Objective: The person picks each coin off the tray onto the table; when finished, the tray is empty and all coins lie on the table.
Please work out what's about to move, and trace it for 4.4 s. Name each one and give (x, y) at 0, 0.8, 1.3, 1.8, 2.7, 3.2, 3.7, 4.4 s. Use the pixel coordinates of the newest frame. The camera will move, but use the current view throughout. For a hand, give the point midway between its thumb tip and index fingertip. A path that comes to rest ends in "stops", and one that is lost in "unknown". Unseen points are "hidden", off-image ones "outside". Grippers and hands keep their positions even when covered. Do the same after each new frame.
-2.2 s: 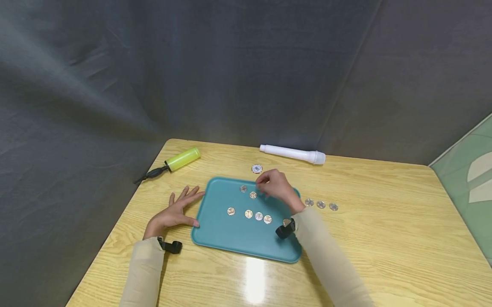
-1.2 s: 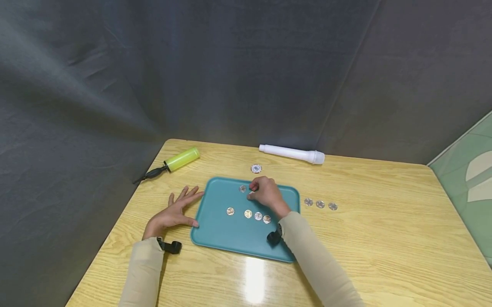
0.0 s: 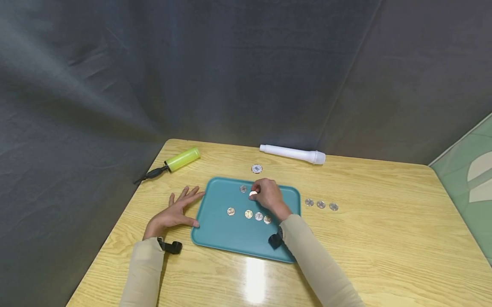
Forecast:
silver coin: (253, 194) (256, 195) (257, 195) (260, 194) (271, 195) (282, 195) (297, 193) (319, 195)
right hand: (256, 195) (259, 196) (264, 194) (268, 192) (278, 192) (290, 192) (305, 191) (328, 192)

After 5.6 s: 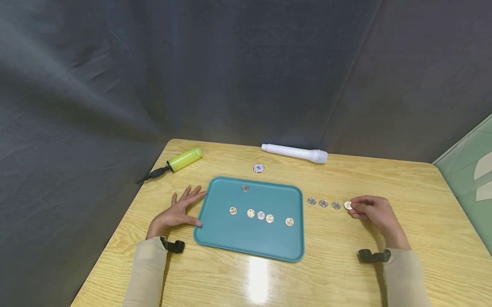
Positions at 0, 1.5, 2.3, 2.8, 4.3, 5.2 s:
right hand: (355, 205) (359, 206) (347, 191) (319, 188) (265, 191) (252, 189)

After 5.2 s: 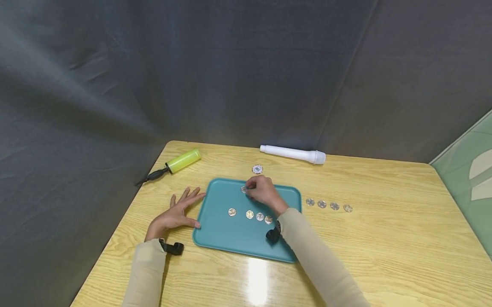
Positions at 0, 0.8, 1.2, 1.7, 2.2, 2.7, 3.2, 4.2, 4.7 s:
silver coin: (244, 189) (243, 190) (242, 191) (243, 192) (244, 193) (247, 193) (252, 192) (266, 193) (276, 195)
right hand: (251, 190) (246, 188) (245, 189) (246, 192) (249, 191) (253, 190) (258, 189) (272, 191) (284, 192)

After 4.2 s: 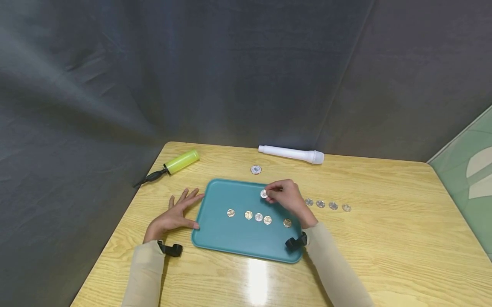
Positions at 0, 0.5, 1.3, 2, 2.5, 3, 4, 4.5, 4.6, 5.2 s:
silver coin: (264, 194) (274, 195) (296, 197) (323, 200) (338, 201) (355, 204) (360, 209) stops
right hand: (271, 191) (282, 193) (305, 195) (332, 197) (347, 199) (361, 203) (370, 209) stops

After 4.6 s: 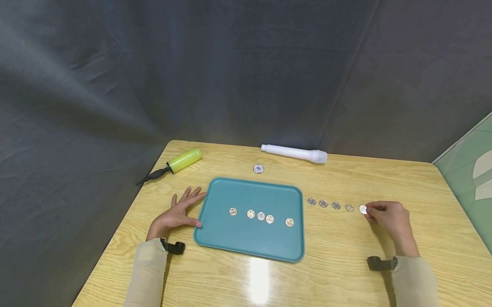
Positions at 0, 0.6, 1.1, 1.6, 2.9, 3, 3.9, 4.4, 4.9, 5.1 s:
right hand: (373, 210) (375, 210) (370, 203) (348, 204) (303, 214) (300, 216) (292, 220) stops

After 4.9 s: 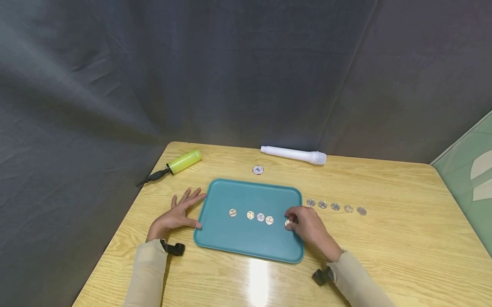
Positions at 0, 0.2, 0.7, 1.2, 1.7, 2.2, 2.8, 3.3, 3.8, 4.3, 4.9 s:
silver coin: (288, 223) (287, 223) (286, 224) (287, 223) (287, 222) (287, 222) hidden hidden (294, 222) (303, 219) (313, 221)
right hand: (291, 222) (291, 222) (291, 224) (290, 223) (289, 222) (290, 222) (292, 223) (293, 223) (300, 221) (309, 217) (320, 219)

